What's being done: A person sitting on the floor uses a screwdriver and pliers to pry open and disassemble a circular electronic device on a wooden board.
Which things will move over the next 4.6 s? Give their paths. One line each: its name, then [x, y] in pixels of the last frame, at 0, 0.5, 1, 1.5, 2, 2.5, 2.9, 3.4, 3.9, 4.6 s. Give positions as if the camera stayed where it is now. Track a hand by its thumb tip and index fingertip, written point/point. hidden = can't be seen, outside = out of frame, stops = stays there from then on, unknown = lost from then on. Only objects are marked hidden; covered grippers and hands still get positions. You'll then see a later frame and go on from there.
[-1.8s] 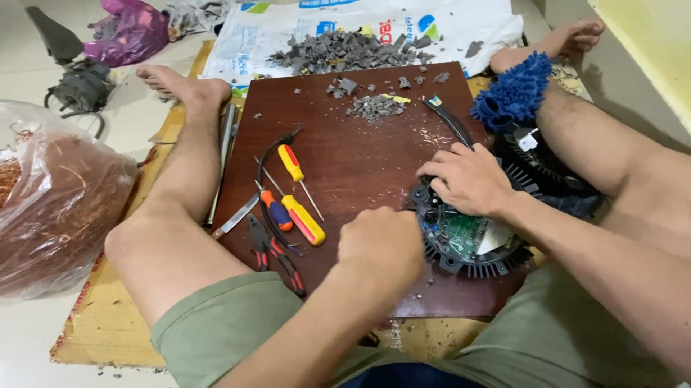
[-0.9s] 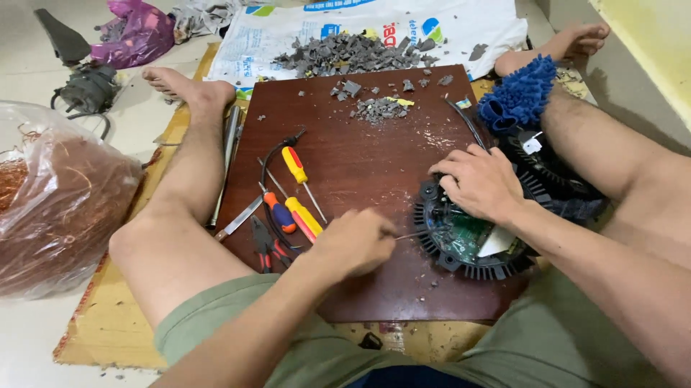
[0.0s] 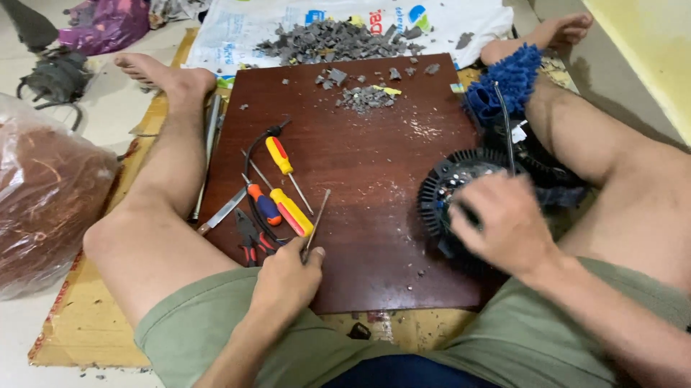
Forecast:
round black finned electronic device: [475, 205] [477, 208] [476, 207] [477, 213] [478, 211] [458, 201] [461, 202] [462, 202] [459, 205] [460, 212]
blue-handled flat screwdriver: [312, 239] [338, 245] [339, 246] [343, 246] [369, 246] stops
red and black pliers: [256, 240] [256, 240] [256, 240] [256, 240] [253, 239] [260, 202] [346, 229] [401, 211] [397, 227] [384, 219]
left hand: [317, 251]/[314, 249] [340, 262]/[335, 253] [341, 267]/[333, 256] [345, 266]/[333, 254] [291, 250]/[253, 242] [273, 211]/[258, 218] [386, 208]/[377, 196] [422, 219]/[405, 215] [410, 220]/[399, 220] [374, 235]/[364, 224]
right hand: [452, 206]/[461, 205] [460, 242]/[442, 213] [466, 238]/[458, 237] [434, 124]/[451, 101] [449, 171]/[469, 154] [436, 162]/[456, 149] [444, 162]/[459, 146] [445, 159]/[460, 144] [448, 158]/[465, 151] [431, 195]/[407, 169]

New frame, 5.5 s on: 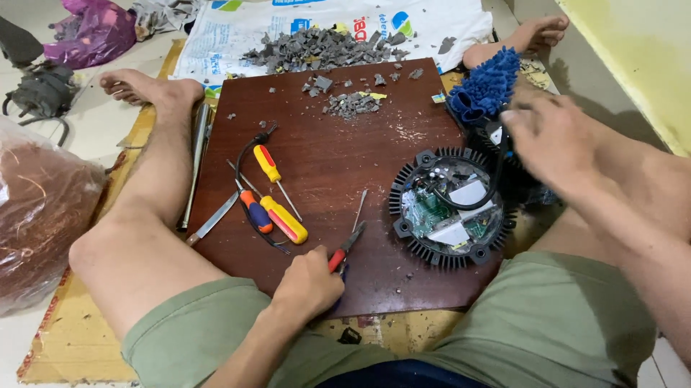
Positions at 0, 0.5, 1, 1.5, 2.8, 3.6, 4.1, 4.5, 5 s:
round black finned electronic device: [451, 208] [440, 204] [443, 208] [446, 208] [452, 212] [457, 213] [461, 215] stops
blue-handled flat screwdriver: [354, 228] [354, 228] [345, 243] [375, 224] hidden [390, 231] hidden hidden hidden
red and black pliers: [339, 257] [332, 247] [309, 249] stops
left hand: [328, 276]/[325, 276] [328, 270]/[321, 264] [356, 276]/[340, 260] [367, 246]/[375, 245] [386, 221]/[390, 227] [398, 247]/[407, 239] [381, 250]/[388, 251] [392, 231]/[393, 232] [379, 249]/[385, 247]
right hand: [504, 110]/[512, 106] [398, 182]/[410, 149] [404, 167]/[408, 162] [403, 168]/[408, 164] [406, 172]/[408, 169] [421, 169]/[425, 165] [419, 172]/[425, 171] [419, 172]/[423, 170] [425, 173]/[425, 170]

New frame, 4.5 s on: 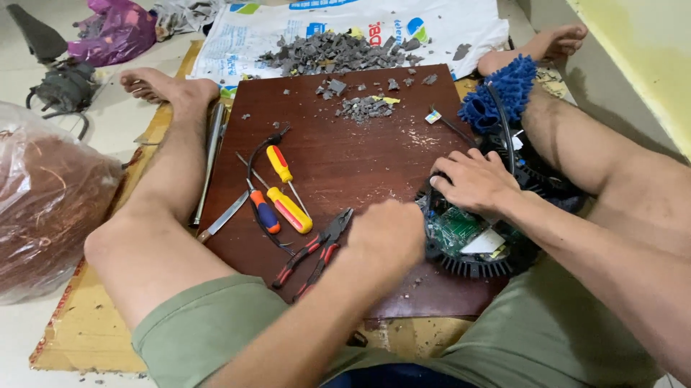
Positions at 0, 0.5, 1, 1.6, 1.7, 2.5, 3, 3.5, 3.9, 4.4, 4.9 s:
blue-handled flat screwdriver: hidden hidden hidden hidden hidden [422, 236] hidden hidden hidden hidden [400, 235]
left hand: [403, 237]/[404, 237] [390, 254]/[395, 252] [398, 270]/[402, 257] [429, 284]/[434, 275] [436, 281]/[436, 275] [421, 276]/[413, 261] [415, 265]/[408, 254] [419, 274]/[410, 260] [454, 316]/[415, 262] [427, 271]/[423, 267] [393, 242]/[404, 248]

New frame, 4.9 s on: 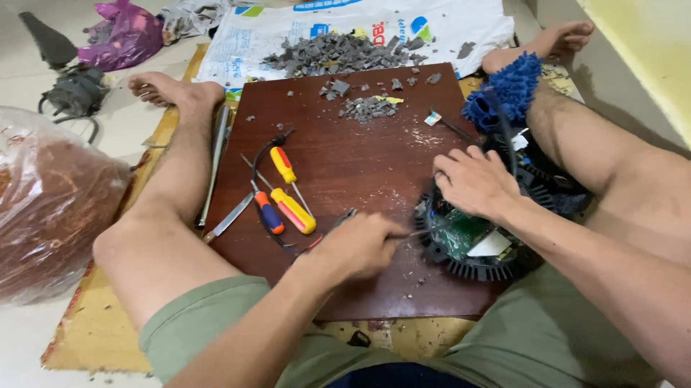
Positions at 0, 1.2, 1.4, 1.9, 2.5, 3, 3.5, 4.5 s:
blue-handled flat screwdriver: [402, 236] hidden hidden hidden hidden [358, 257] [366, 265] [366, 265]
red and black pliers: [322, 239] [322, 239] [322, 239] [322, 239] [322, 239] [322, 239] [327, 241] [455, 262]
left hand: [394, 243]/[406, 249] [407, 216]/[411, 221] [413, 229]/[420, 233] [395, 233]/[399, 234] [399, 228]/[402, 224] [347, 264]/[355, 263] [337, 254]/[317, 243] [452, 273]/[466, 274]
right hand: [441, 176]/[440, 175] [439, 189]/[443, 176] [441, 188]/[447, 178] [448, 184]/[449, 179] [449, 181]/[450, 175] [455, 222]/[431, 175] [447, 219]/[430, 180] [452, 202]/[436, 167]

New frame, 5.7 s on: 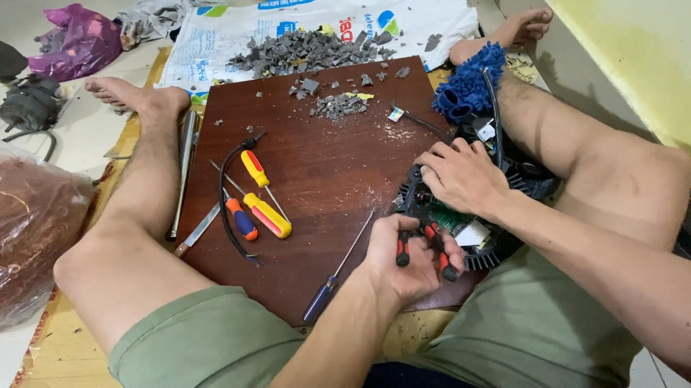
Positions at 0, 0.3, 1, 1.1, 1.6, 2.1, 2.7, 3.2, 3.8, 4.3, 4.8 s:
round black finned electronic device: [457, 213] [457, 214] [449, 210] [448, 209] [457, 211] [462, 206] [462, 206] [459, 213] [449, 225] [451, 225] [438, 229]
blue-handled flat screwdriver: [339, 268] [339, 268] [339, 268] [339, 268] [339, 268] [339, 268] [339, 268] [343, 263] [344, 252] [340, 260] [340, 260]
red and black pliers: [425, 237] [429, 250] [418, 256] [413, 263] [392, 232] [375, 254] [300, 240] [293, 250] [293, 250] [297, 239] [326, 232]
left hand: [420, 222]/[443, 232] [432, 227]/[436, 244] [428, 232]/[425, 240] [427, 235]/[428, 243] [377, 259]/[367, 229] [366, 277]/[371, 259] [316, 256]/[290, 237] [341, 280]/[336, 265] [346, 264]/[351, 254] [318, 271]/[299, 253] [312, 255]/[308, 239]
right hand: [426, 169]/[424, 168] [427, 168]/[426, 168] [421, 169]/[421, 168] [422, 169]/[419, 169] [418, 172]/[416, 173] [431, 231]/[417, 225] [482, 118]/[493, 104] [429, 191]/[458, 145] [435, 241]/[426, 158] [415, 229]/[445, 156] [395, 251]/[413, 168]

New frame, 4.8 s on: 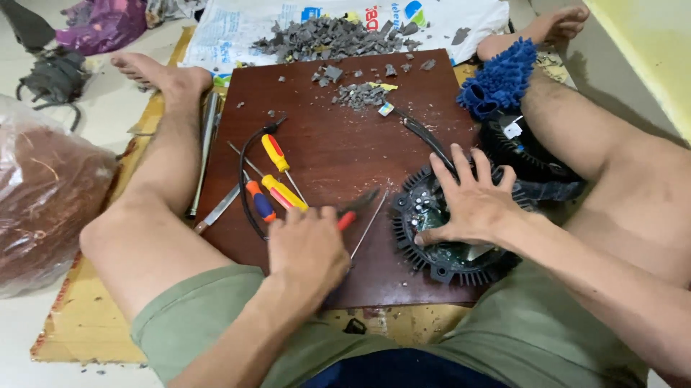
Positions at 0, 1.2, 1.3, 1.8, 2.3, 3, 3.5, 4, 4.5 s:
round black finned electronic device: [458, 223] [445, 227] [444, 224] [434, 209] [444, 215] [444, 215] [451, 214] stops
blue-handled flat screwdriver: [356, 246] [356, 246] [356, 246] [356, 246] [356, 246] [356, 246] [356, 246] [356, 246] [341, 228]
red and black pliers: [345, 219] [369, 245] [376, 247] [358, 268] [375, 233] [323, 229] [329, 236] [319, 233] [316, 235]
left hand: [330, 240]/[326, 224] [365, 249]/[349, 249] [361, 239]/[354, 253] [361, 275]/[375, 272] [359, 261]/[367, 252] [318, 250]/[314, 245] [330, 258]/[315, 243] [342, 269]/[334, 250] [338, 246]/[329, 241]
right hand: [413, 242]/[436, 161] [444, 172]/[473, 164] [441, 169]/[472, 165] [445, 158]/[460, 167] [448, 182]/[432, 152] [543, 106]/[566, 96] [425, 180]/[448, 125] [453, 146]/[458, 143] [470, 156]/[478, 171]

